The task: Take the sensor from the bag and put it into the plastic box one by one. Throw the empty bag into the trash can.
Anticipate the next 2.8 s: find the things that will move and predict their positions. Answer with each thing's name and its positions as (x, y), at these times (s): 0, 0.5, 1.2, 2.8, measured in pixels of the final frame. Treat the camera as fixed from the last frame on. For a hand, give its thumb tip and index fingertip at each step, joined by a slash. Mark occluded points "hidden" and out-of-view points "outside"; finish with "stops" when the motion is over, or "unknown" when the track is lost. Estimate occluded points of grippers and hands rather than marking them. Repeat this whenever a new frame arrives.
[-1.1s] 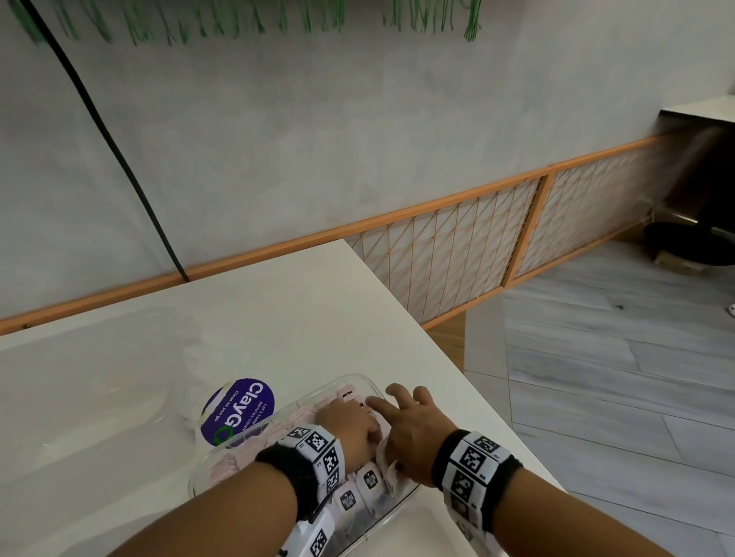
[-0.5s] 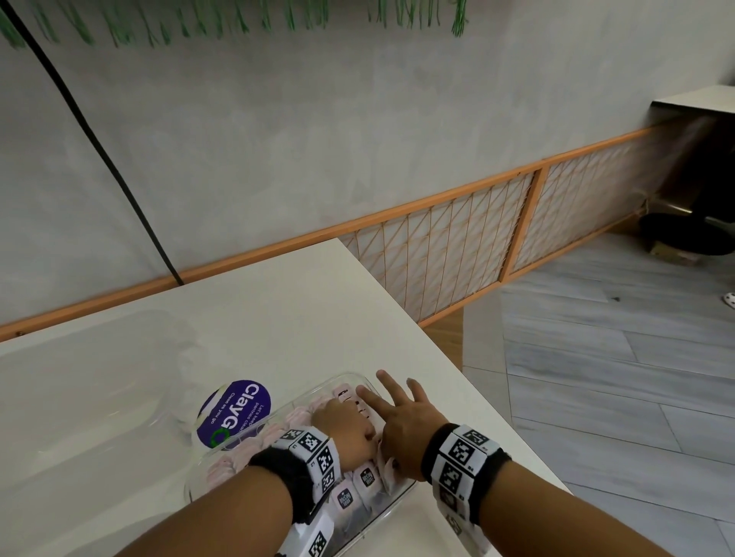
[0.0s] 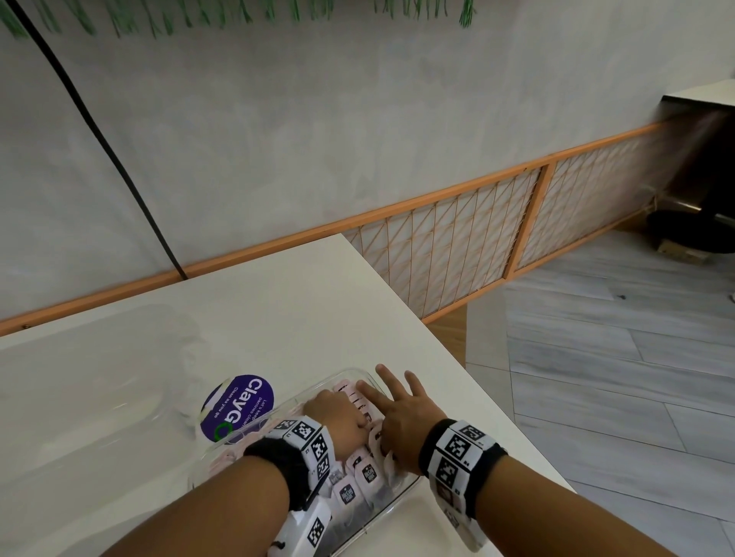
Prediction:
clear plastic box of sensors: (308, 459) (308, 459) (304, 480) (310, 439)
small white sensor packet: (381, 450) (367, 470) stops
left hand: (374, 422)/(358, 429) (364, 429)/(359, 426) (267, 413)/(280, 413) outside/(155, 523)
right hand: (387, 462)/(371, 428) (392, 465)/(361, 411) (379, 449)/(367, 434) (390, 446)/(407, 411)

